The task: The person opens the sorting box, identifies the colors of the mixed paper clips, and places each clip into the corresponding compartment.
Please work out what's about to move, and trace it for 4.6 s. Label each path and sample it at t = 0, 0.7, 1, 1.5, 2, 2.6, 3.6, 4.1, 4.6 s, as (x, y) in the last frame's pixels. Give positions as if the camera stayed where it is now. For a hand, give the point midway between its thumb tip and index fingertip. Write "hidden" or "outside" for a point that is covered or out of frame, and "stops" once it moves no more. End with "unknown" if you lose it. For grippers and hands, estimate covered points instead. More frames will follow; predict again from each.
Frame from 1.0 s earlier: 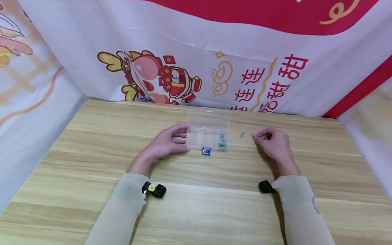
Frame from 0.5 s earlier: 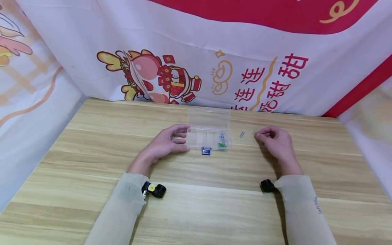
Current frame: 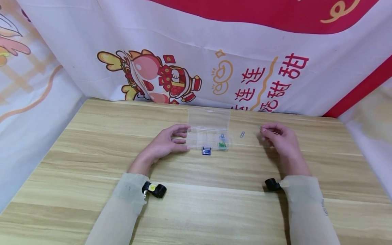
green paper clip: (261, 129) (254, 126) (248, 129) (232, 139) (226, 143) (225, 143) hidden hidden hidden
right hand: (258, 128) (252, 127) (246, 129) (232, 139) (226, 142) stops

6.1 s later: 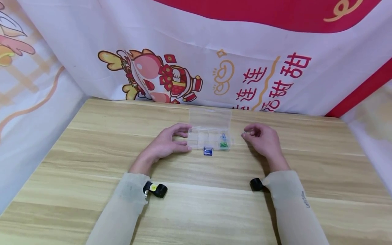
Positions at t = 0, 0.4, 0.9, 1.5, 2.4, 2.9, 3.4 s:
blue paper clip: (244, 133) (244, 135) (252, 132) (244, 129) (226, 134) (226, 136) hidden
right hand: (242, 132) (243, 136) (250, 131) (244, 128) (226, 134) stops

